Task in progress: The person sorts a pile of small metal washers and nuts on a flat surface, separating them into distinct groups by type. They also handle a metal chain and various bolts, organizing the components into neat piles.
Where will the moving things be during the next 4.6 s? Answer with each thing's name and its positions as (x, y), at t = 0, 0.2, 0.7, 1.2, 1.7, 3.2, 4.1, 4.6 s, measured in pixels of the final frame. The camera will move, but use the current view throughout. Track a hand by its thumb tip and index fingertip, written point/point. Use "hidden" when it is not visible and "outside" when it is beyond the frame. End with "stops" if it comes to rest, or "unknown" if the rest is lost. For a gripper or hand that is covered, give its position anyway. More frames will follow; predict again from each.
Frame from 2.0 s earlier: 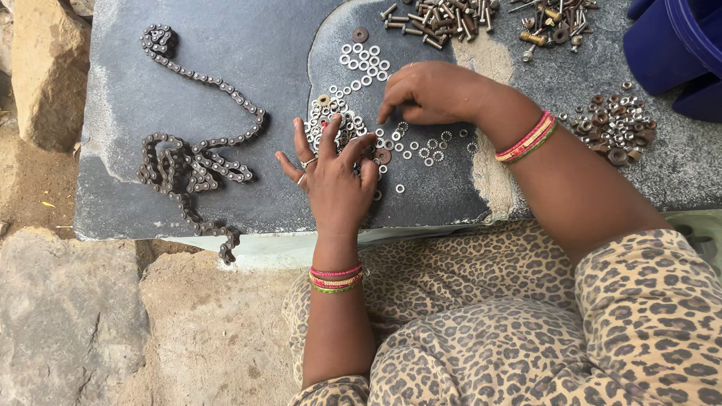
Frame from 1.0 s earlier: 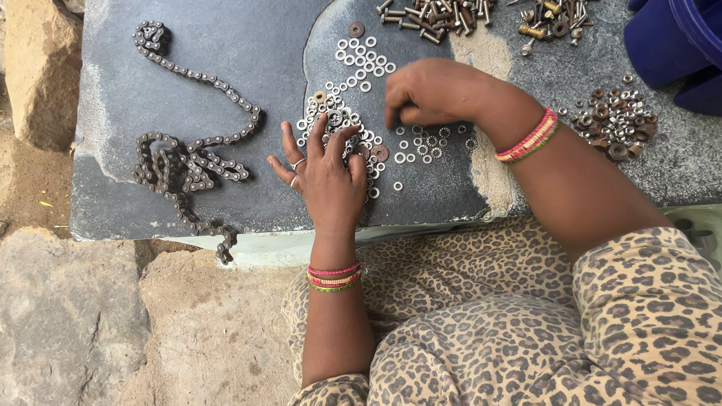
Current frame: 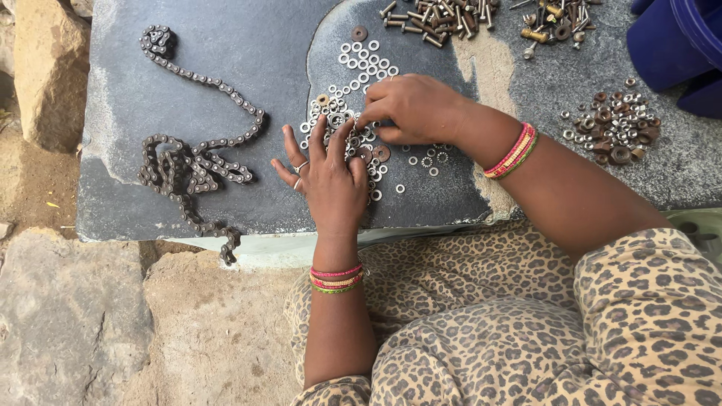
large rusty brown washer: (364, 155) (364, 155) (364, 155) (364, 155) (364, 155) (364, 155) (364, 154) (381, 95)
left hand: (353, 160)/(353, 126) (355, 161)/(358, 131) (357, 158)/(364, 136) (363, 162)/(369, 126) (359, 160)/(364, 123) (344, 156)/(348, 135) (335, 157)/(332, 131) (337, 158)/(336, 133)
right hand: (382, 135)/(368, 127) (391, 143)/(385, 137) (394, 144)/(382, 139) (401, 102)/(387, 93) (378, 108)/(370, 100) (412, 118)/(396, 109) (384, 139)/(373, 145) (408, 142)/(387, 152)

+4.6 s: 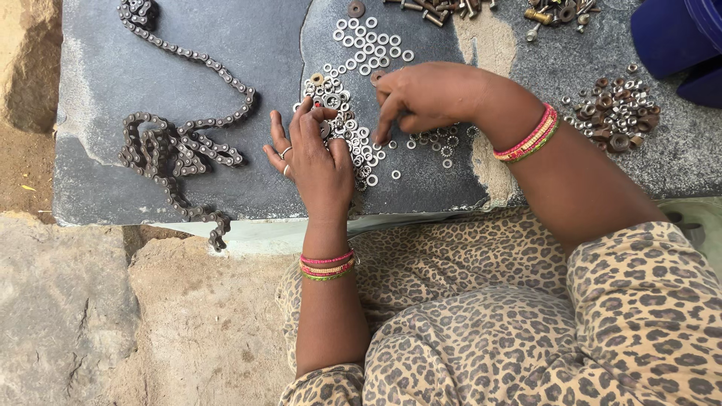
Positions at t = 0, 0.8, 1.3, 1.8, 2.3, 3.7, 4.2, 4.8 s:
large rusty brown washer: (378, 78) (363, 62) (358, 63) (351, 64) (343, 65) stops
large dull grey washer: (332, 100) (332, 100) (332, 100) hidden hidden hidden hidden (353, 113)
left hand: (331, 143)/(330, 117) (331, 144)/(330, 114) (330, 142)/(321, 111) (328, 138)/(324, 111) (333, 137)/(336, 113) (337, 139)/(344, 116) (337, 139)/(345, 116) (338, 139)/(339, 119)
right hand: (405, 128)/(383, 138) (380, 83)/(366, 74) (359, 101)/(329, 73) (384, 109)/(358, 109) (416, 68)/(404, 74) (410, 103)/(387, 106) (415, 100)/(403, 101) (368, 115)/(352, 102)

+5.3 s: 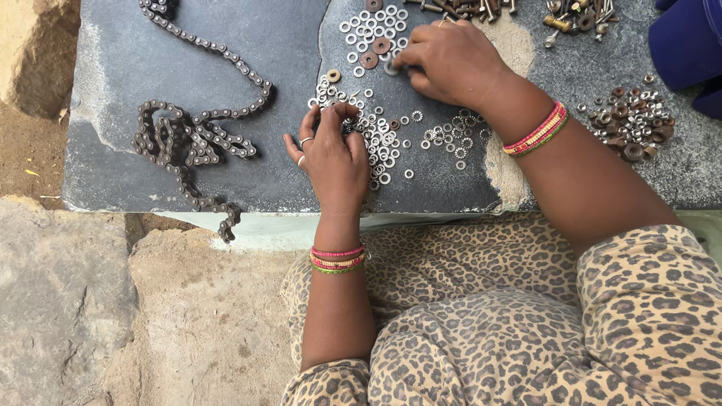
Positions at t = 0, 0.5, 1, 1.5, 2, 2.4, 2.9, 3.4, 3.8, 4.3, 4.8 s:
large dull grey washer: (391, 67) (387, 51) stops
small rusty washer: (395, 125) (395, 125) (413, 121) (412, 122) (412, 122) (413, 126) (415, 126) hidden hidden hidden hidden
flat silver washer: hidden hidden hidden hidden hidden hidden hidden (382, 126) (391, 83) (391, 83) hidden
left hand: (349, 136)/(351, 113) (341, 135)/(336, 100) (341, 132)/(335, 99) (343, 133)/(337, 98) (343, 134)/(339, 100) (344, 133)/(339, 100) (346, 134)/(343, 100) stops
right hand: (411, 77)/(400, 66) (401, 110)/(387, 109) (417, 127)/(404, 117) (417, 83)/(390, 81) (422, 71)/(393, 65) (414, 123)/(405, 116) (400, 96)/(401, 86) (392, 131)/(382, 122) (414, 137)/(406, 132) (421, 91)/(403, 89) (394, 141)/(389, 133)

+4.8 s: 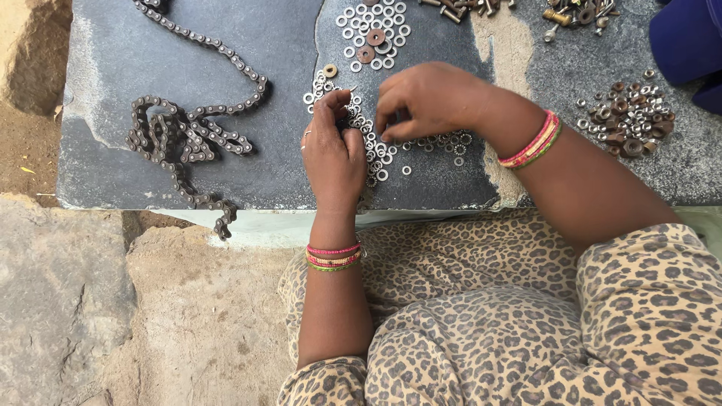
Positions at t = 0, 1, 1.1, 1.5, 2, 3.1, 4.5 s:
left hand: (345, 130)/(342, 97) (344, 130)/(343, 96) (345, 130)/(344, 96) (344, 131)/(343, 97) (332, 132)/(325, 92) (340, 131)/(335, 94) (341, 131)/(335, 96)
right hand: (392, 139)/(388, 131) (406, 143)/(399, 139) (419, 139)/(413, 135) (400, 149)/(396, 143) (375, 138)/(365, 124) (399, 136)/(380, 111) (398, 121)/(389, 118)

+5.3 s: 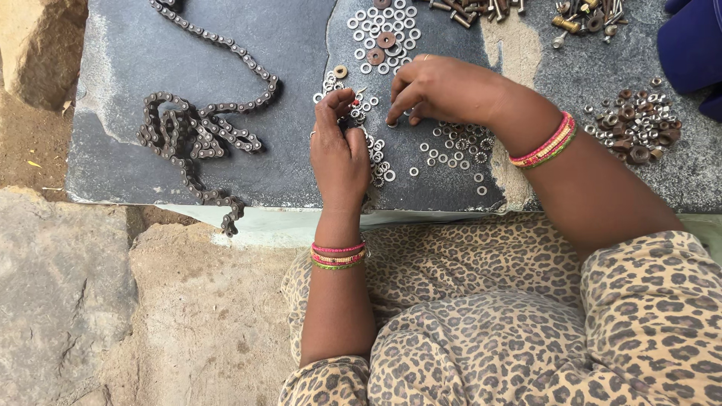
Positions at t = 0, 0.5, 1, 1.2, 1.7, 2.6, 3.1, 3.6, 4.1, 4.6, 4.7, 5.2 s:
small red washer: (357, 103) (357, 103) (384, 113) (397, 117) (430, 129) (441, 119) stops
left hand: (349, 131)/(344, 96) (346, 133)/(343, 98) (328, 127)/(315, 91) (324, 127)/(312, 91) (326, 127)/(316, 92) (333, 129)/(323, 93) (331, 129)/(321, 94) (328, 126)/(318, 89) (330, 127)/(321, 91) stops
right hand: (410, 123)/(393, 121) (404, 79)/(399, 74) (379, 115)/(359, 104) (398, 128)/(386, 123) (437, 131)/(428, 124) (426, 109)/(408, 111) (412, 110)/(408, 104) (387, 135)/(383, 119) (403, 140)/(388, 128) (421, 132)/(410, 132) (427, 111)/(415, 110) (412, 131)/(398, 129)

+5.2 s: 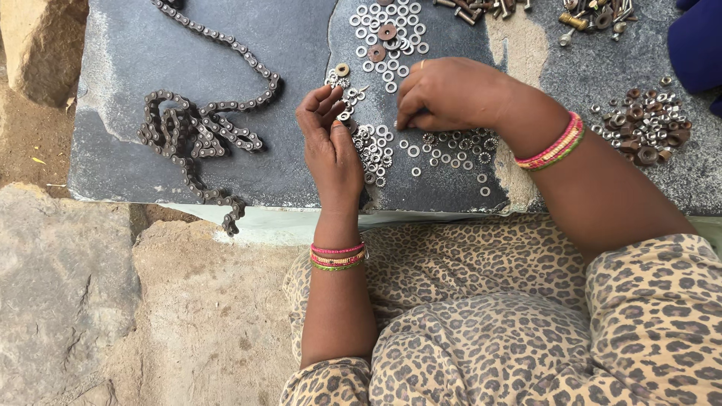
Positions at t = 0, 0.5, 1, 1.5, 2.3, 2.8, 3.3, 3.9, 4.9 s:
flat silver washer: hidden (442, 144) (442, 144) (443, 145) (413, 98) (413, 95) (398, 94) stops
right hand: (414, 130)/(399, 127) (433, 136)/(422, 131) (440, 135)/(432, 123) (449, 147)/(441, 137) (413, 98)/(411, 85) (418, 92)/(400, 86) (413, 101)/(400, 95) (428, 144)/(412, 138) (431, 152)/(421, 149)

